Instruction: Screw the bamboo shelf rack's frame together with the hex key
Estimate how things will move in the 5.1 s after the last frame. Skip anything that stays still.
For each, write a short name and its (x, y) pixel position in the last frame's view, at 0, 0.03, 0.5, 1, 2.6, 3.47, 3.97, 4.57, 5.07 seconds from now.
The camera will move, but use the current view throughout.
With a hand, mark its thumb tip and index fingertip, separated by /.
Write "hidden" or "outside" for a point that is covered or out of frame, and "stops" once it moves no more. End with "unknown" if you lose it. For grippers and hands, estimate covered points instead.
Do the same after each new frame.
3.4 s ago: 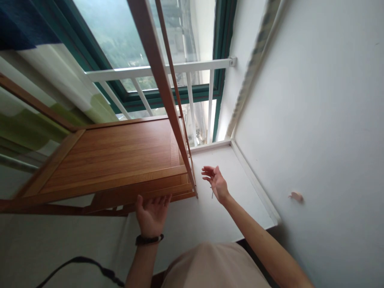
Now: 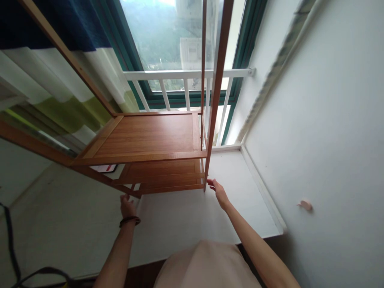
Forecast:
bamboo shelf rack: (156, 148) (156, 148) (156, 148) (156, 148) (156, 148) (156, 148) (153, 150) (184, 148) (197, 146)
right hand: (215, 180)/(206, 180) (214, 182)/(206, 182) (209, 188)/(204, 184) (208, 188)/(205, 183) (220, 203)/(220, 193) (213, 186)/(209, 187) (220, 140)/(200, 136) (250, 146)/(247, 144) (265, 153)/(263, 153)

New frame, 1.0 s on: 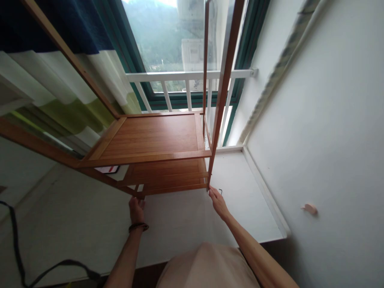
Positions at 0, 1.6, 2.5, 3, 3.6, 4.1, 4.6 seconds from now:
bamboo shelf rack: (161, 150) (161, 150) (161, 150) (159, 150) (190, 149) (202, 147) (204, 145)
left hand: (135, 198)/(136, 195) (127, 206)/(129, 199) (56, 169)/(79, 155) unknown
right hand: (210, 190)/(207, 185) (222, 205)/(222, 195) (215, 188)/(211, 189) (223, 142)/(203, 138) (253, 148)/(249, 146) (268, 155)/(266, 155) (243, 177)/(258, 171)

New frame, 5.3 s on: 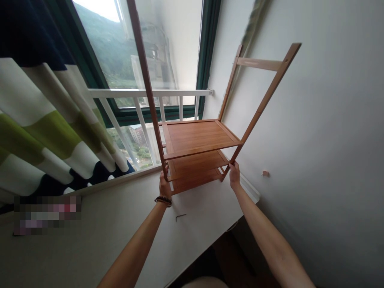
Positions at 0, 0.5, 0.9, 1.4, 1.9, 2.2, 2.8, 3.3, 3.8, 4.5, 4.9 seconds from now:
small metal screw: hidden hidden hidden hidden hidden (236, 178) (230, 162) (230, 161) stops
left hand: (161, 173)/(168, 166) (167, 180)/(169, 175) (167, 193)/(166, 192) (194, 185)/(192, 184) (230, 174)/(224, 169) (227, 168)/(223, 168) (221, 161)/(225, 164) (218, 163)/(220, 165) (218, 162)/(223, 165) (217, 164)/(218, 166) unknown
right hand: (231, 165)/(232, 160) (232, 177)/(231, 171) (234, 181)/(234, 178) (227, 180)/(222, 173) (243, 183)/(239, 179) (239, 180)/(236, 181) (234, 161)/(231, 163) (233, 159)/(229, 161) (232, 160)/(228, 161) (229, 161)/(227, 163) (230, 157)/(228, 162)

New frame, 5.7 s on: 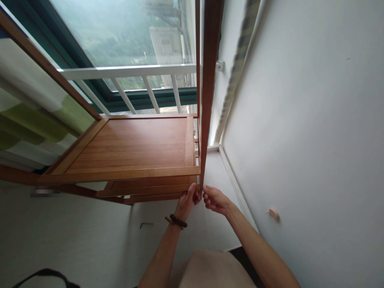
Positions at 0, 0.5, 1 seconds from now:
left hand: (194, 185)/(196, 197) (190, 191)/(196, 197) (162, 222)/(161, 218)
right hand: (203, 187)/(205, 192) (204, 190)/(205, 195) (183, 227)/(184, 228)

